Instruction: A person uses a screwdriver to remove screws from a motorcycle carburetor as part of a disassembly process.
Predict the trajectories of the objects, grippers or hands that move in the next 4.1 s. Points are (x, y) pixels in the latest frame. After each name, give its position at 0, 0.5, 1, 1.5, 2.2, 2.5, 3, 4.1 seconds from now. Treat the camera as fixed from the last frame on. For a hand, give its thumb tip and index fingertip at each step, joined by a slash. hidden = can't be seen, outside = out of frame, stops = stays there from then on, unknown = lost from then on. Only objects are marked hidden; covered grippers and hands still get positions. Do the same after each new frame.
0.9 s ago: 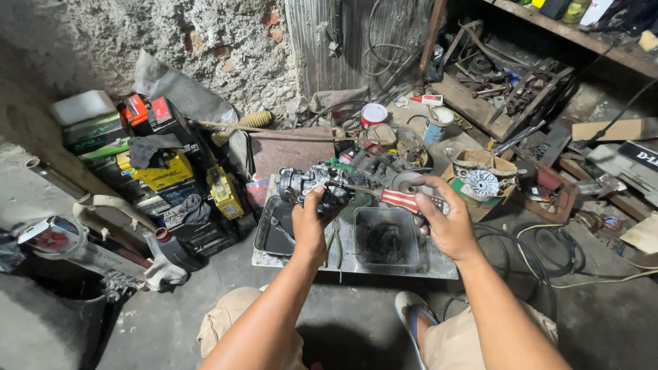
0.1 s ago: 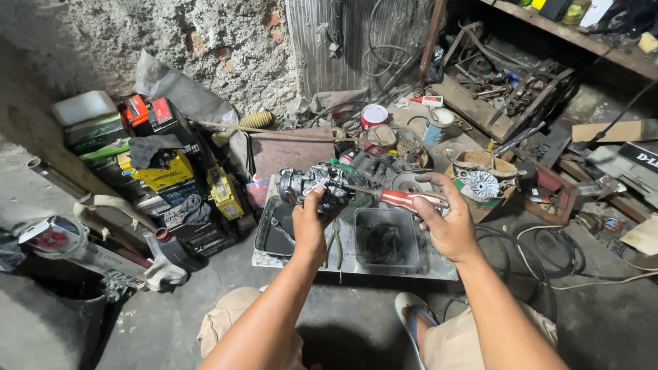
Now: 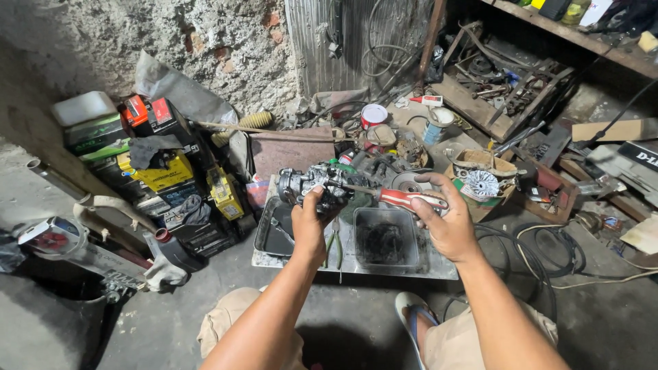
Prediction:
right hand: (414, 200)/(418, 179) (421, 191)/(411, 182) (431, 184)/(412, 183) (421, 194)/(416, 181) (417, 195)/(416, 179) (419, 195)/(421, 176) (422, 191)/(415, 178) (424, 191)/(414, 181)

